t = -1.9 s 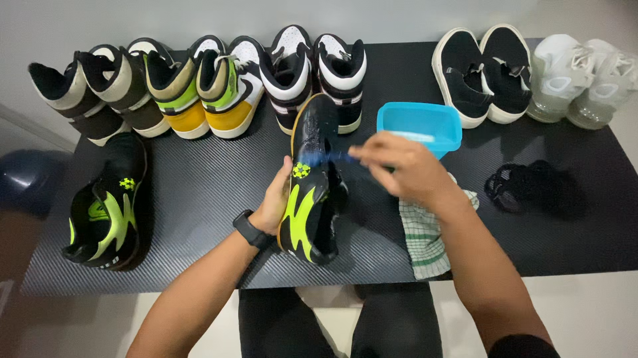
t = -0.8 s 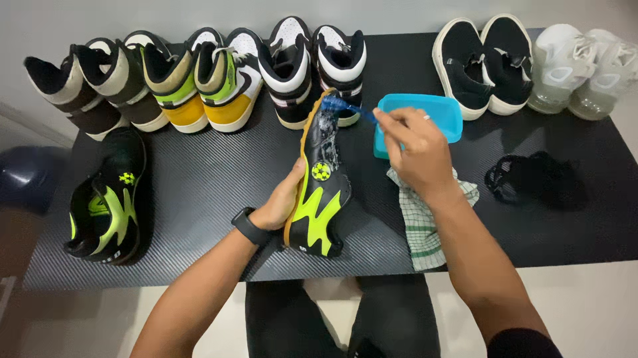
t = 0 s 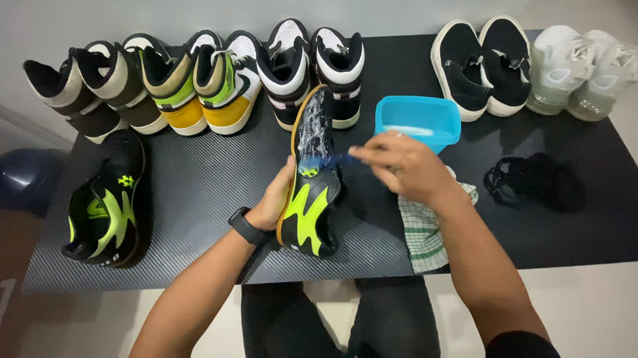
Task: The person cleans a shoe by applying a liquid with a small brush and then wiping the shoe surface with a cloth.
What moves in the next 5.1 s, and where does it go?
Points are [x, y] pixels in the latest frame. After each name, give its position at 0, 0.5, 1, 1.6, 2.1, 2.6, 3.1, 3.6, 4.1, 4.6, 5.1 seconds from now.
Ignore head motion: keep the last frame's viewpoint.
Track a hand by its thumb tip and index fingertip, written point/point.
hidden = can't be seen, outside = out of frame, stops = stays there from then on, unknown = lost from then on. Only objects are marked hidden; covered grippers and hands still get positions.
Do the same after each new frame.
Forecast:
black and neon green sports shoe: [312, 174] [309, 173] [310, 173] [322, 187] [334, 184] [333, 200] [310, 147] [313, 157] [308, 166] [317, 157] [322, 169]
blue toothbrush: [342, 159] [351, 147] [444, 96] [431, 131] [442, 133] stops
green checked cloth: [429, 227] [429, 227] [429, 227] [429, 227] [426, 214] [373, 147] [305, 208] [290, 221] [341, 177] [332, 189] [340, 188]
left hand: [293, 168]/[325, 174] [287, 159]/[323, 167] [288, 174]/[324, 180] [307, 197]/[318, 169] [314, 218]/[326, 169] [307, 220]/[332, 157] [294, 183]/[287, 184] [301, 204]/[292, 183] [297, 224]/[298, 210] [309, 203]/[304, 199] [302, 208]/[307, 148]
right hand: [371, 162]/[354, 156] [375, 156]/[361, 150] [469, 121]/[458, 102] [436, 127]/[442, 109] [436, 211]/[427, 184] [381, 124]/[383, 101] [312, 221]/[308, 195] [270, 259]/[271, 242] [337, 157]/[357, 132] [327, 192]/[333, 169] [334, 198]/[340, 174]

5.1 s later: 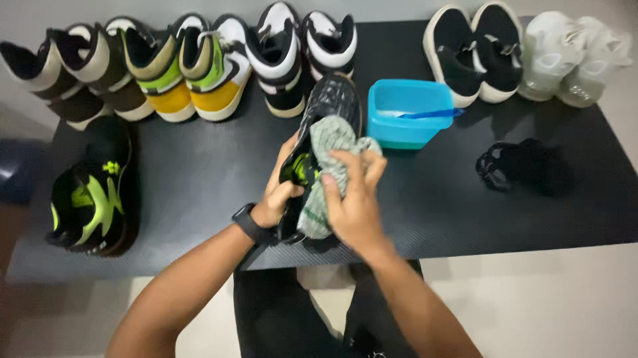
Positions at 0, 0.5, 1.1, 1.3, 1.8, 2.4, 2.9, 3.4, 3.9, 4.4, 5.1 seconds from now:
black and neon green sports shoe: [314, 154] [320, 160] [314, 151] [314, 154] [314, 154] [307, 146] [316, 148] [325, 174] [310, 147] [299, 143] [322, 156]
green checked cloth: [331, 167] [347, 152] [331, 164] [340, 140] [344, 150] [335, 148] [291, 232] [364, 130] [342, 174] [331, 244] [451, 179]
left hand: [295, 194]/[299, 133] [302, 199]/[302, 136] [303, 194]/[306, 142] [300, 196]/[305, 138] [297, 195]/[301, 136] [290, 177]/[298, 150] [297, 168]/[294, 166] [312, 213]/[321, 150] [283, 190]/[285, 144] [282, 177]/[298, 153] [279, 164]/[336, 168]
right hand: [327, 183]/[333, 159] [344, 160]/[353, 141] [332, 177]/[343, 153] [343, 140]/[357, 117] [349, 151]/[361, 129] [336, 158]/[344, 134] [279, 255]/[273, 259] [364, 111]/[378, 91] [341, 158]/[367, 136] [332, 253]/[328, 231] [463, 113]/[481, 87]

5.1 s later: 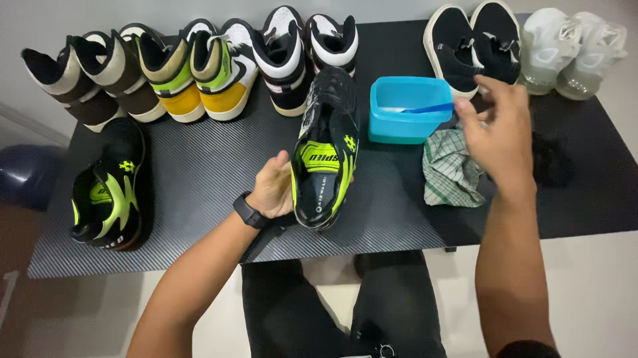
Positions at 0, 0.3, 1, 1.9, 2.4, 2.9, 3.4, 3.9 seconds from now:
black and neon green sports shoe: [326, 149] [322, 139] [318, 138] [308, 139] [313, 131] [306, 129] [312, 138] [319, 147]
blue toothbrush: [432, 108] [432, 110] [441, 110] [440, 106] [440, 106] [400, 121] [342, 159] [357, 140]
left hand: [286, 157]/[340, 161] [293, 160]/[322, 157] [320, 181]/[325, 152] [292, 148]/[319, 151] [298, 149]/[320, 148] [291, 139]/[314, 144] [300, 144]/[311, 132] [307, 155]/[319, 153]
right hand: [461, 106]/[477, 81] [444, 110]/[448, 107] [454, 104]/[457, 109] [464, 130]/[455, 116] [469, 134]/[457, 111] [428, 150]/[416, 132] [381, 174]/[360, 164] [392, 156]/[372, 143]

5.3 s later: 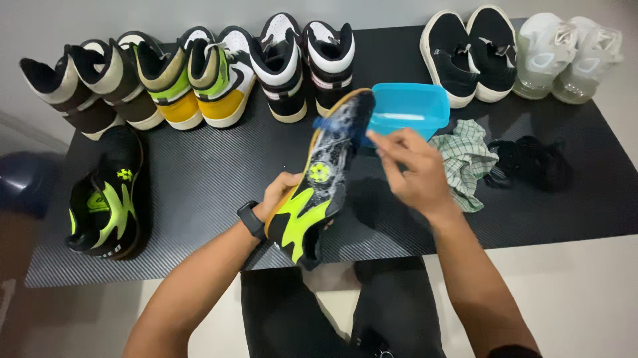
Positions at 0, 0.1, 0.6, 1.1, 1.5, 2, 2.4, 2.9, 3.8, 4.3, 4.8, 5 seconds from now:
black and neon green sports shoe: [319, 179] [316, 177] [309, 168] [304, 163] [301, 152] [310, 152] [306, 153] [313, 153] [320, 160] [315, 157] stops
blue toothbrush: [357, 132] [362, 123] [345, 164] [349, 171] [355, 155] [347, 159] [338, 183] [342, 168] [340, 159] [339, 179] [336, 206] [334, 217]
left hand: [312, 188]/[335, 186] [310, 189]/[330, 194] [296, 176]/[320, 189] [297, 168]/[317, 184] [293, 162]/[312, 170] [293, 149]/[324, 157] [284, 143]/[316, 150] [291, 149]/[316, 154] [297, 156]/[308, 168] [301, 151]/[315, 163] [292, 152]/[308, 159] [293, 153]/[312, 158]
right hand: [382, 154]/[371, 140] [388, 148]/[376, 131] [371, 177]/[353, 164] [381, 180]/[364, 171] [388, 173]/[369, 161] [379, 176]/[360, 166] [372, 189]/[352, 185] [377, 182]/[357, 175] [381, 175]/[360, 158] [378, 194]/[356, 179] [372, 208]/[351, 199] [367, 217]/[344, 213]

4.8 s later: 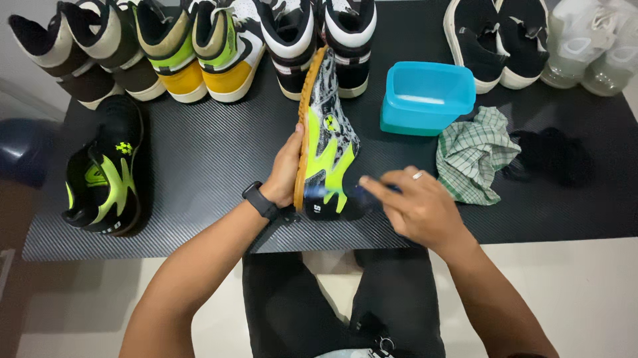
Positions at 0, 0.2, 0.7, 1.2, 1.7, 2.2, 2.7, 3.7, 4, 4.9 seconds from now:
blue toothbrush: [349, 191] [346, 202] [356, 197] [362, 208] [373, 207] [362, 206] [354, 208] [365, 178] [379, 159] [371, 185]
left hand: [304, 130]/[321, 138] [305, 131]/[324, 138] [300, 130]/[324, 137] [301, 130]/[327, 135] [299, 129]/[326, 136] [297, 134]/[323, 137] [296, 129]/[324, 139] [308, 132]/[328, 131] [307, 132]/[329, 135] [307, 124]/[335, 132]
right hand: [387, 195]/[366, 185] [382, 204]/[358, 199] [394, 200]/[372, 192] [397, 206]/[374, 204] [407, 202]/[385, 201] [399, 206]/[378, 201] [397, 211]/[370, 203] [398, 186]/[383, 177] [405, 183]/[395, 168] [400, 192]/[385, 184]

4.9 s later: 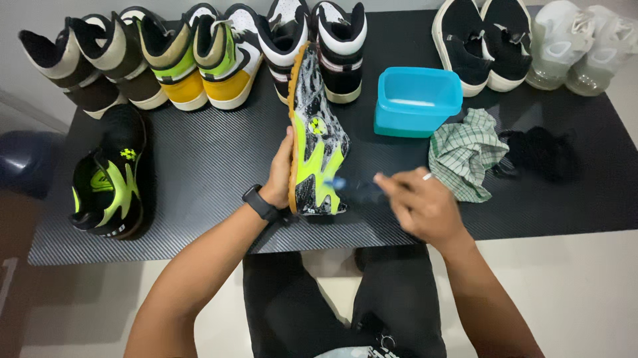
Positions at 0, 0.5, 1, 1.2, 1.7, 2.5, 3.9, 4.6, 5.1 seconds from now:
black and neon green sports shoe: [317, 134] [320, 136] [320, 136] [320, 134] [323, 137] [329, 144] [310, 149] [314, 144] [313, 141]
blue toothbrush: [365, 185] [367, 161] [364, 163] [357, 175] [365, 153] [352, 144] [365, 82] [361, 93] [349, 104]
left hand: [302, 128]/[330, 136] [299, 136]/[310, 129] [303, 135]/[311, 127] [307, 133]/[312, 125] [303, 138]/[311, 134] [305, 144]/[317, 150] [290, 132]/[330, 150] [296, 149]/[328, 151] [298, 145]/[327, 144]
right hand: [393, 191]/[378, 183] [397, 177]/[381, 164] [391, 179]/[379, 168] [385, 186]/[371, 178] [392, 171]/[380, 159] [391, 154]/[369, 141] [386, 106]/[378, 90] [385, 113]/[372, 95] [378, 120]/[362, 106]

